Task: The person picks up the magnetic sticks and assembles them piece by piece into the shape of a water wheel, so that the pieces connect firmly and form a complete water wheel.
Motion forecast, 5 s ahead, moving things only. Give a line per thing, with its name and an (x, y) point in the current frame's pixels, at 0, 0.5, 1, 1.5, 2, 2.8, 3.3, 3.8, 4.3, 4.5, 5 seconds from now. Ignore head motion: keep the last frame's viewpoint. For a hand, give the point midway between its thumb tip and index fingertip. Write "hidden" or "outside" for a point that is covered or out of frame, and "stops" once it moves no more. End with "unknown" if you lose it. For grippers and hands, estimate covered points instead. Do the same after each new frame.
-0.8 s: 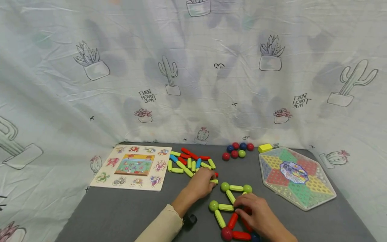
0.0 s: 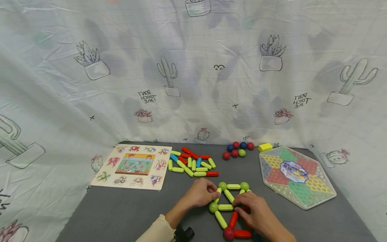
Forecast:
magnetic stick and ball wheel assembly: (233, 210) (233, 210) (232, 210) (233, 209) (229, 209) (222, 211) stops
lime green magnetic stick: (218, 195) (217, 195) (218, 197) (218, 194) (212, 193) (205, 196) stops
red magnetic stick: (212, 174) (212, 174) (212, 174) (212, 174) (212, 174) (212, 174) (209, 175) (209, 170) (222, 202) (226, 204) (226, 205)
left hand: (218, 196) (218, 197) (218, 198) (218, 196) (209, 198) (202, 175) (209, 176) (210, 175) (223, 208) (226, 210) (227, 210)
right hand: (232, 211) (231, 210) (231, 210) (234, 207) (243, 202) (237, 198) (237, 199) (237, 199) (237, 198) (243, 188) (248, 154)

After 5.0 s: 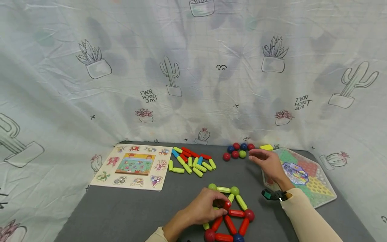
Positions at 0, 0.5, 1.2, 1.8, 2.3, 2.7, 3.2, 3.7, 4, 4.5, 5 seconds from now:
lime green magnetic ball: (242, 154) (242, 154) (241, 163) (228, 200) stops
lime green magnetic stick: (198, 172) (198, 172) (198, 172) (198, 172) (198, 172) (198, 172) (199, 173) (212, 182) stops
left hand: (228, 211) (227, 211) (227, 211) (226, 212) (212, 193) (198, 173) (200, 175) (212, 184) stops
right hand: (249, 156) (243, 152) (242, 164) (230, 198) (242, 196) (245, 196) (244, 197) (244, 196) (246, 181) (239, 155) (235, 151)

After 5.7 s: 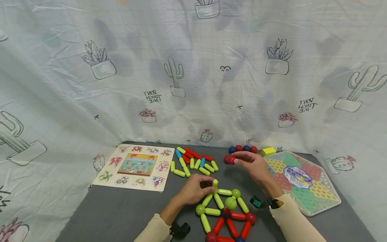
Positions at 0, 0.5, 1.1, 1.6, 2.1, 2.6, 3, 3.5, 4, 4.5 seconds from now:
red magnetic ball: (232, 159) (217, 178) (217, 179) (217, 179) (217, 179) (217, 179) (217, 179) (217, 179) (219, 175) (219, 175)
lime green magnetic stick: (204, 171) (204, 171) (204, 171) (204, 171) (205, 178) (200, 193) (202, 204) (202, 205) (201, 197) (203, 198)
left hand: (215, 188) (216, 189) (204, 179) (201, 171) (205, 179) (200, 196) (202, 208) (203, 211) (201, 202) (203, 205)
right hand: (233, 159) (219, 176) (235, 182) (245, 193) stops

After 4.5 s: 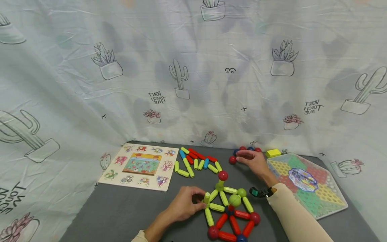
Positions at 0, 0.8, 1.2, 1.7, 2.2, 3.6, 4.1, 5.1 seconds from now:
red magnetic ball: (232, 160) (232, 160) (234, 161) (233, 169) (215, 195) stops
lime green magnetic stick: (183, 173) (183, 173) (183, 173) (183, 173) (183, 173) (184, 176) (215, 178) (223, 186)
left hand: (206, 205) (212, 205) (213, 204) (213, 204) (213, 205) (183, 178) (212, 175) (221, 182)
right hand: (236, 157) (236, 156) (234, 160) (235, 168) (213, 195) (256, 191) (256, 191) (253, 192)

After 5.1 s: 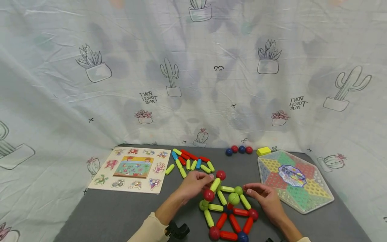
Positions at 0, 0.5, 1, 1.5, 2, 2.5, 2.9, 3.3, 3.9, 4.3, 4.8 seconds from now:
magnetic stick and ball wheel assembly: (227, 210) (223, 211) (217, 204) (223, 204) (219, 203) (220, 204) (220, 204) (220, 204) (220, 204) (220, 204) (225, 209)
red magnetic stick: (230, 206) (225, 208) (218, 198) (225, 197) (219, 195) (219, 195) (219, 195) (219, 195) (219, 195) (220, 197) (227, 205)
lime green magnetic ball: (234, 198) (228, 199) (221, 190) (227, 189) (222, 186) (222, 186) (222, 186) (222, 186) (222, 186) (223, 188) (231, 196)
red magnetic ball: (221, 175) (211, 178) (197, 179) (202, 194) (199, 198) (200, 198) (200, 198) (200, 198) (200, 198) (199, 196) (205, 186)
lime green magnetic stick: (206, 202) (211, 208) (216, 215) (222, 222) (223, 221) (223, 221) (223, 221) (223, 221) (223, 221) (221, 223) (210, 222)
red magnetic ball: (209, 195) (203, 202) (203, 205) (225, 214) (225, 212) (225, 212) (225, 212) (225, 212) (225, 212) (224, 214) (213, 214)
lime green magnetic stick: (215, 185) (207, 189) (200, 191) (212, 203) (212, 204) (212, 204) (212, 204) (212, 204) (212, 204) (211, 205) (209, 199)
lime green magnetic stick: (183, 172) (183, 172) (183, 172) (183, 172) (183, 174) (183, 176) (185, 175) (204, 183) (212, 192) (211, 192) (218, 191)
left hand: (213, 181) (210, 191) (196, 194) (198, 204) (185, 176) (182, 176) (188, 178) (205, 181) (214, 191) (201, 204) (200, 200)
right hand: (245, 190) (236, 196) (234, 211) (240, 196) (234, 188) (234, 189) (234, 189) (234, 188) (234, 189) (234, 189) (240, 191)

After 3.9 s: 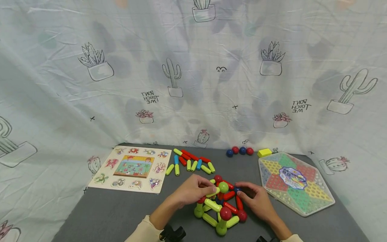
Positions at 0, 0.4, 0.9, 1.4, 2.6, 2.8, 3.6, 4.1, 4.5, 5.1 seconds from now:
magnetic stick and ball wheel assembly: (220, 205) (220, 205) (225, 210) (226, 209) (222, 212) stops
red magnetic stick: (220, 196) (221, 197) (228, 206) (228, 205) (224, 212) (223, 210) (223, 210) (223, 210) (223, 210) hidden
lime green magnetic ball: (223, 188) (224, 189) (231, 197) (232, 196) (227, 206) (226, 203) (226, 203) (226, 203) (226, 203) (227, 207)
red magnetic ball: (201, 200) (200, 197) (206, 186) (207, 185) (234, 182) (244, 188) (250, 195) stops
lime green magnetic stick: (223, 222) (221, 224) (210, 223) hidden hidden hidden hidden hidden hidden hidden
red magnetic ball: (226, 213) (224, 215) (213, 215) (214, 213) (210, 185) (219, 179) (225, 180) stops
lime green magnetic stick: (212, 205) (211, 205) (209, 200) (210, 198) (222, 183) (231, 183) (237, 187) stops
lime green magnetic stick: (213, 192) (212, 193) (218, 192) (219, 191) (231, 193) (235, 195) (238, 199) stops
lime green magnetic stick: (177, 170) (177, 170) (177, 170) (177, 170) (177, 170) (177, 170) (177, 170) (182, 176) (214, 182) (232, 192)
left hand: (215, 192) (202, 205) (200, 201) (203, 222) (198, 214) (200, 203) (177, 170) (181, 179) (212, 182) (228, 193)
right hand: (235, 190) (235, 190) (240, 192) (239, 193) (235, 193) (239, 197) (243, 201) stops

